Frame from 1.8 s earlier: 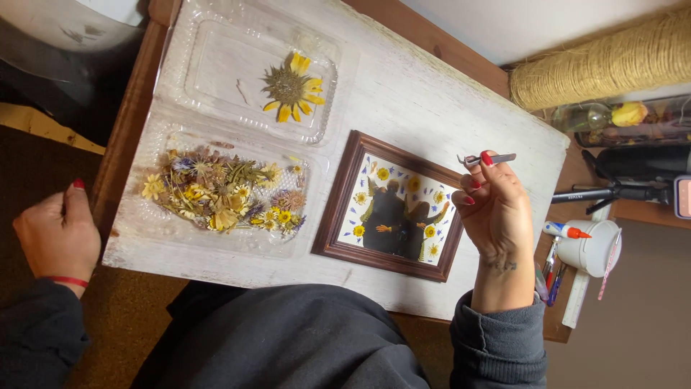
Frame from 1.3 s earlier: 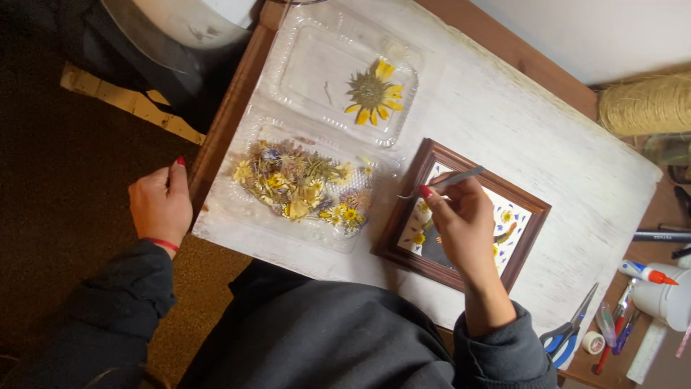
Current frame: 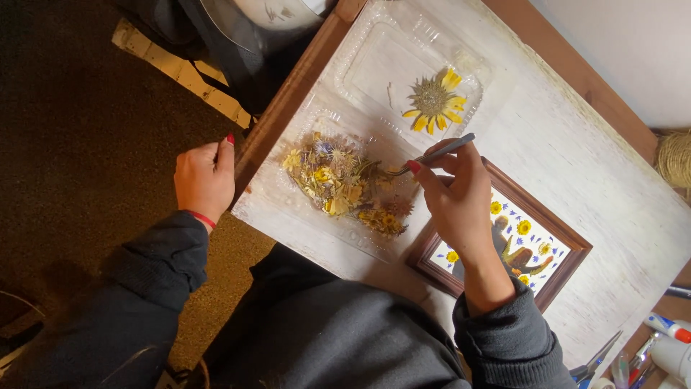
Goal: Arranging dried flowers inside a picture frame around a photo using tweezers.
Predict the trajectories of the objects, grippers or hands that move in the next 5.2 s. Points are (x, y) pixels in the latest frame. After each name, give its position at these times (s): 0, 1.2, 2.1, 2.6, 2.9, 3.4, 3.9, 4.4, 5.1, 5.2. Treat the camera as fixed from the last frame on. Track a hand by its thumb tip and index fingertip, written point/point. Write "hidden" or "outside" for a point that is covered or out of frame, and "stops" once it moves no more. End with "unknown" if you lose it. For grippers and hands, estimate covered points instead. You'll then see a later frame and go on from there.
metal tweezers: (434, 155) (407, 146) (404, 146) (405, 144) (371, 157) (307, 203) (308, 202) (319, 205) (374, 180) (400, 172)
right hand: (415, 166)/(432, 156) (393, 157)/(404, 146) (385, 156)/(399, 150) (384, 156)/(397, 147) (361, 162)/(367, 157) (313, 195)/(305, 187) (317, 194)/(305, 185) (322, 194)/(313, 190) (347, 179)/(350, 179) (374, 171)/(379, 173)

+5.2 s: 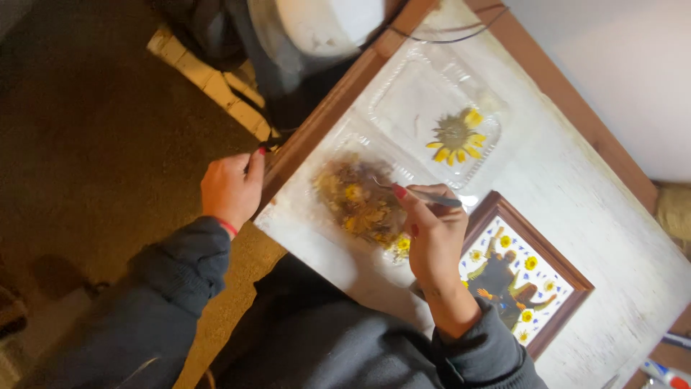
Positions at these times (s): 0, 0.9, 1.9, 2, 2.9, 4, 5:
metal tweezers: (425, 196) (571, 305) (550, 276) (550, 276) (603, 367) (464, 250) (412, 161)
left hand: (260, 151)/(253, 170) (246, 150)/(236, 170) (250, 154)/(240, 187) (251, 153)/(240, 184) (237, 160)/(231, 179) (244, 135)/(236, 149) (244, 137)/(239, 155)
right hand: (401, 193)/(405, 195) (558, 289)/(559, 296) (533, 262)/(526, 265) (532, 262)/(527, 264) (605, 366)/(600, 365) (453, 255)/(459, 245) (395, 168)/(409, 161)

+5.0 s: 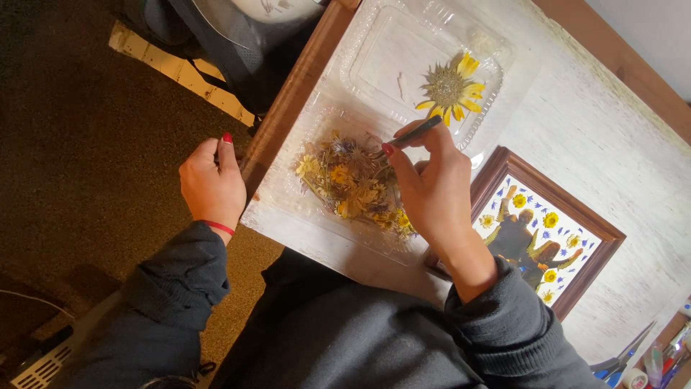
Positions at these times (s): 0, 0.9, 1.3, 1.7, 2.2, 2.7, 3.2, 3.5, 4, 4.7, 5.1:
metal tweezers: (408, 137) (398, 244) (423, 185) (422, 132) (396, 128) (406, 159) (413, 127) (388, 128) (393, 129) (416, 185) (426, 136)
right hand: (390, 148)/(405, 137) (397, 248)/(400, 238) (411, 199)/(416, 187) (405, 148)/(418, 133) (375, 142)/(387, 134) (392, 177)/(402, 164) (394, 164)/(396, 154) (378, 148)/(391, 134) (380, 147)/(392, 138) (413, 191)/(436, 210) (404, 155)/(415, 144)

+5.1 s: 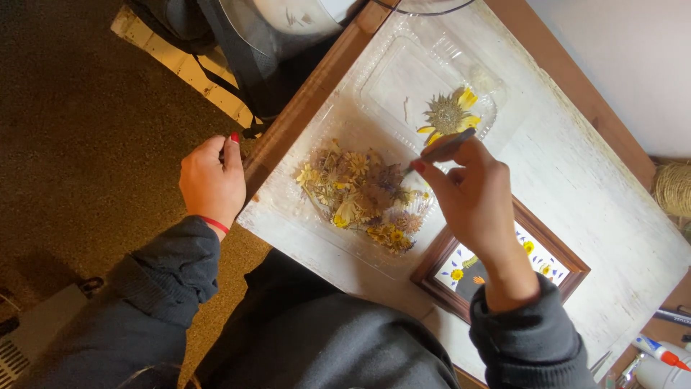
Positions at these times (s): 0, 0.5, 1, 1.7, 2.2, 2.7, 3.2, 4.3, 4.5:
metal tweezers: (438, 151) (407, 142) (416, 145) (433, 148) (413, 140) (415, 140) (430, 144) (629, 323) (614, 309)
small blue petal: hidden hidden hidden hidden (367, 154) (370, 154) (375, 155) (587, 291) (574, 285)
left hand: (233, 137)/(230, 155) (231, 137)/(230, 155) (232, 138)/(229, 157) (234, 138)/(230, 157) (234, 139)/(231, 157) (234, 139)/(231, 158) (233, 138)/(230, 154) (217, 147)/(214, 154) (219, 147)/(219, 153)
right hand: (417, 167)/(427, 158) (392, 154)/(401, 145) (394, 158)/(405, 149) (410, 161)/(420, 157) (396, 149)/(409, 144) (399, 152)/(407, 146) (409, 151)/(422, 147) (612, 319)/(620, 319) (597, 306)/(604, 306)

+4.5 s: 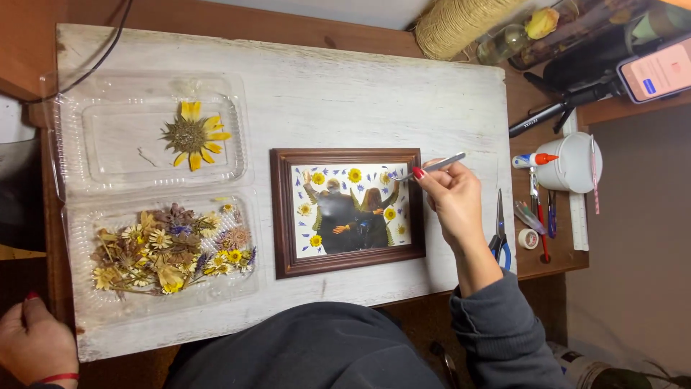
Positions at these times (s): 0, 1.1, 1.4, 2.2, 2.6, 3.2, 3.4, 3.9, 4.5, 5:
metal tweezers: (432, 168) (395, 144) (396, 143) (397, 143) (397, 143) (394, 144) (398, 145) (392, 146) (384, 151) (381, 154)
small blue petal: (392, 175) (372, 171) (373, 172) (372, 172) (371, 170) (371, 170) (371, 170) (371, 170) (371, 170) hidden
right hand: (420, 175)/(426, 171) (391, 157)/(396, 154) (391, 156)/(396, 153) (392, 156)/(399, 154) (389, 157)/(400, 154) (386, 160)/(394, 151) (391, 159)/(398, 151) (385, 157)/(394, 152) (379, 161)/(387, 156) (377, 162)/(384, 160)

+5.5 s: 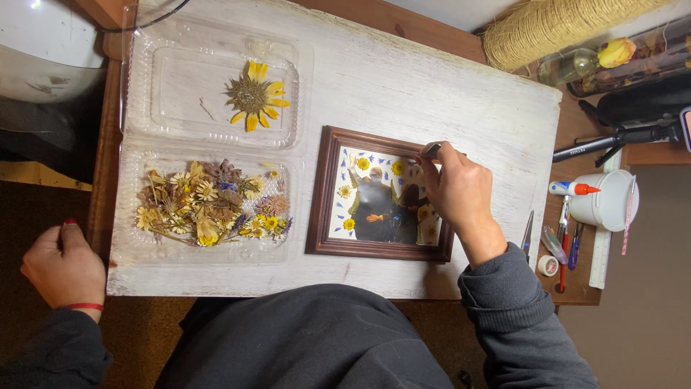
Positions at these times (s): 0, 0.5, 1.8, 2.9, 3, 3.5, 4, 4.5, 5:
metal tweezers: (428, 153) (430, 151) (340, 166) (240, 151) (240, 149) (234, 171) (265, 200) (262, 170) (251, 174)
left hand: (70, 238)/(83, 237) (71, 238)/(82, 240) (46, 224)/(56, 235) (46, 224)/(58, 238) (47, 224)/(59, 239) (47, 226)/(60, 238) (47, 226)/(59, 238) (42, 227)/(56, 239) (46, 228)/(59, 243)
right hand: (423, 159)/(430, 159) (424, 157)/(431, 157) (334, 181)/(334, 169) (229, 169)/(237, 156) (227, 166)/(236, 151) (224, 188)/(228, 178) (266, 197)/(266, 194) (256, 184)/(261, 175) (241, 192)/(247, 181)

